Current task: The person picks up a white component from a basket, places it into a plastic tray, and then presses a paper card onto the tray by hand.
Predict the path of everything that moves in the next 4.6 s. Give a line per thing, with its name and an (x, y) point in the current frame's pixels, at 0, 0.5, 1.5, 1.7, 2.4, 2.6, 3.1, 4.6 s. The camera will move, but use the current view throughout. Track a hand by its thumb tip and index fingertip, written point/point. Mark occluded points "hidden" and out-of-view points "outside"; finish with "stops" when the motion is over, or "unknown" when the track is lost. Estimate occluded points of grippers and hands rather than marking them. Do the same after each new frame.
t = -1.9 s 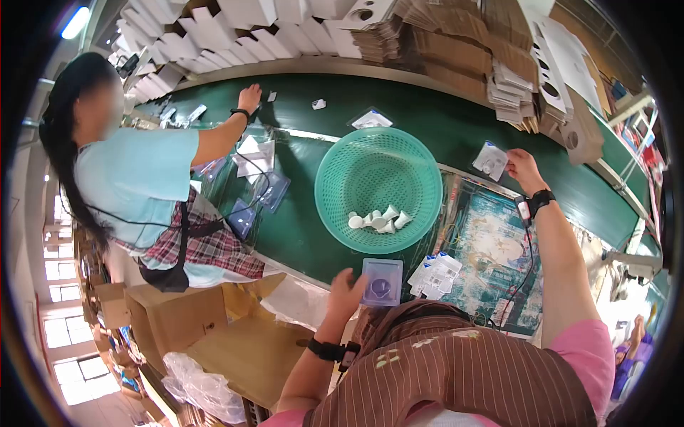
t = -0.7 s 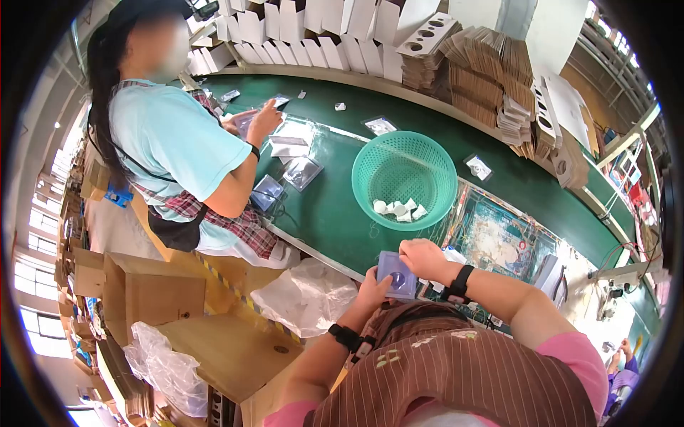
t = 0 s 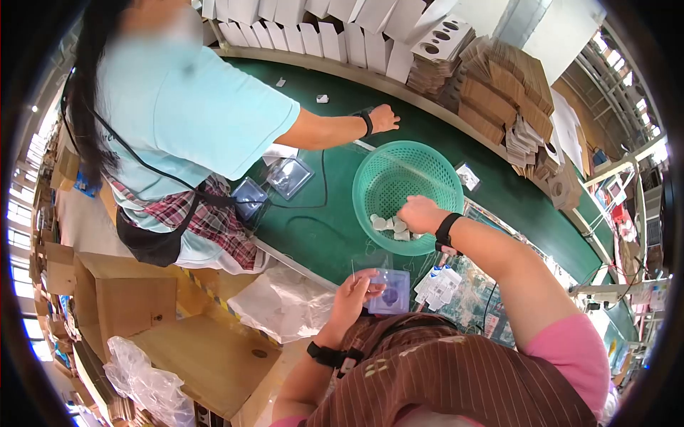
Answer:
clear plastic tray: (371, 272) (392, 264) (425, 270) (425, 269) (431, 255) (427, 259) (394, 267) (400, 273)
white bulb component: hidden (415, 246) (425, 268) (423, 267) (427, 261) (424, 266) (393, 271) (402, 281)
printed paper card: hidden hidden hidden hidden hidden hidden (441, 276) (455, 256)
left hand: (365, 277)/(373, 273) (390, 261)/(400, 257) (420, 266)/(433, 257) (417, 264)/(428, 253) (422, 266)/(434, 251) (424, 266)/(435, 253) (404, 272)/(405, 258) (412, 277)/(419, 271)
right hand: (413, 223)/(408, 221) (425, 250)/(424, 236) (446, 292)/(449, 274) (453, 289)/(459, 274) (451, 266)/(446, 281) (447, 268)/(442, 287) (452, 286)/(463, 272) (481, 265)/(485, 274)

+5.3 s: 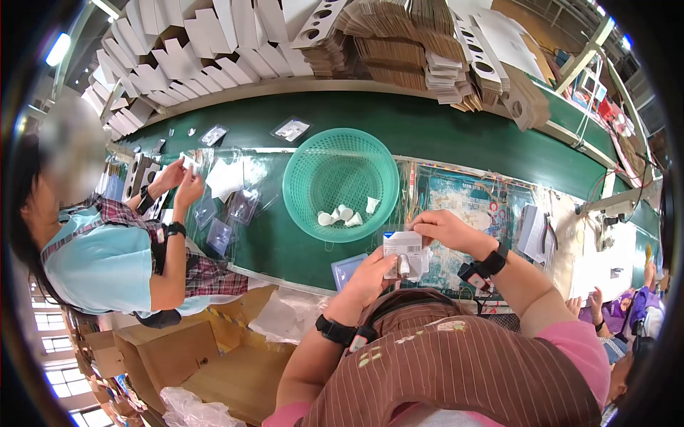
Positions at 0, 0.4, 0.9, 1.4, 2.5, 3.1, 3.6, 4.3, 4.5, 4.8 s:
clear plastic tray: (402, 258) (446, 161) (319, 127) stops
white bulb component: (403, 264) (443, 161) (435, 144) stops
printed paper card: (403, 252) (446, 159) (319, 127) stops
clear plastic tray: hidden (359, 272) (359, 272) (364, 294) (321, 270) (351, 254) (348, 261) (350, 262) (357, 261) (398, 259)
white bulb component: hidden hidden hidden hidden (367, 210) (372, 242) (362, 259) (356, 263) (365, 264) (396, 263)
printed paper card: hidden hidden hidden hidden hidden hidden (409, 251) (407, 254) (420, 236) (399, 253)
left hand: (392, 254)/(401, 244) (330, 272)/(315, 267) (359, 279)/(349, 269) (360, 288)/(348, 279) (321, 273)/(331, 267) (350, 260)/(348, 237) (352, 269)/(351, 255) (348, 271)/(348, 258) (350, 267)/(359, 257) (385, 261)/(396, 256)
right hand: (416, 228)/(414, 230) (460, 142)/(457, 147) (412, 228)/(406, 221) (375, 272)/(369, 267) (372, 206)/(371, 206) (367, 264)/(367, 249) (419, 255)/(423, 238) (418, 251)/(425, 246) (437, 239)/(444, 240) (420, 248)/(434, 242)

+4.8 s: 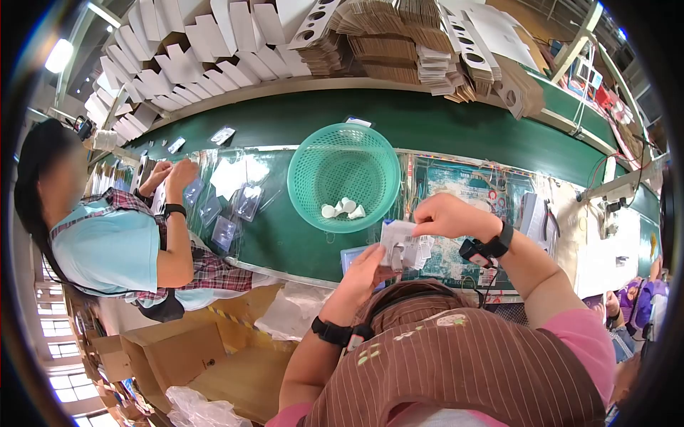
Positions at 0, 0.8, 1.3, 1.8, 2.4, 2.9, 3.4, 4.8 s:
clear plastic tray: (398, 248) (445, 146) (430, 130) stops
white bulb component: (398, 254) (444, 149) (429, 133) stops
printed paper card: (399, 241) (445, 145) (430, 130) stops
clear plastic tray: hidden (363, 263) (363, 263) (370, 274) (343, 262) (310, 259) (315, 237) (358, 248)
white bulb component: hidden hidden hidden hidden hidden hidden (318, 231) (366, 246)
left hand: (383, 247)/(395, 243) (342, 270)/(331, 266) (360, 270)/(352, 262) (363, 277)/(355, 271) (345, 270)/(343, 259) (307, 267)/(318, 261) (313, 244)/(320, 231) (354, 253)/(357, 234)
right hand: (417, 232)/(431, 226) (456, 134)/(453, 137) (415, 213)/(411, 205) (376, 259)/(373, 254) (345, 217)/(341, 217) (352, 196)/(350, 199) (331, 234)/(329, 223) (412, 234)/(413, 222)

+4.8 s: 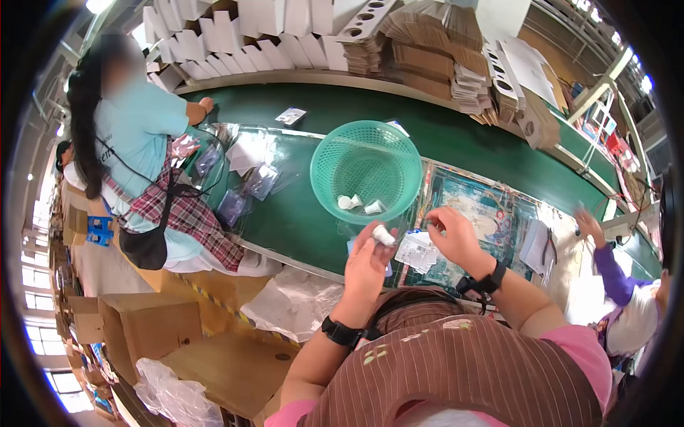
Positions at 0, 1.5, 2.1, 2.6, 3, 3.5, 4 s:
clear plastic tray: (376, 235) (407, 251) (401, 245) (427, 236) (421, 232) (427, 227) (439, 194)
white bulb component: (383, 235) (409, 252) (404, 242) (424, 240) (420, 234) (422, 233) (435, 202)
printed paper card: (417, 247) (445, 209) (442, 211) (439, 223) (430, 212) (427, 223) (438, 193)
left hand: (370, 239)/(376, 223) (402, 234)/(412, 240) (396, 235)/(384, 214) (418, 231)/(423, 233) (408, 224)/(415, 225) (407, 224)/(397, 198) (393, 227)/(387, 205)
right hand: (428, 230)/(431, 220) (465, 214)/(469, 217) (464, 213)/(465, 219) (460, 226)/(464, 233) (457, 210)/(459, 210) (450, 215)/(454, 216) (455, 185)/(450, 182)

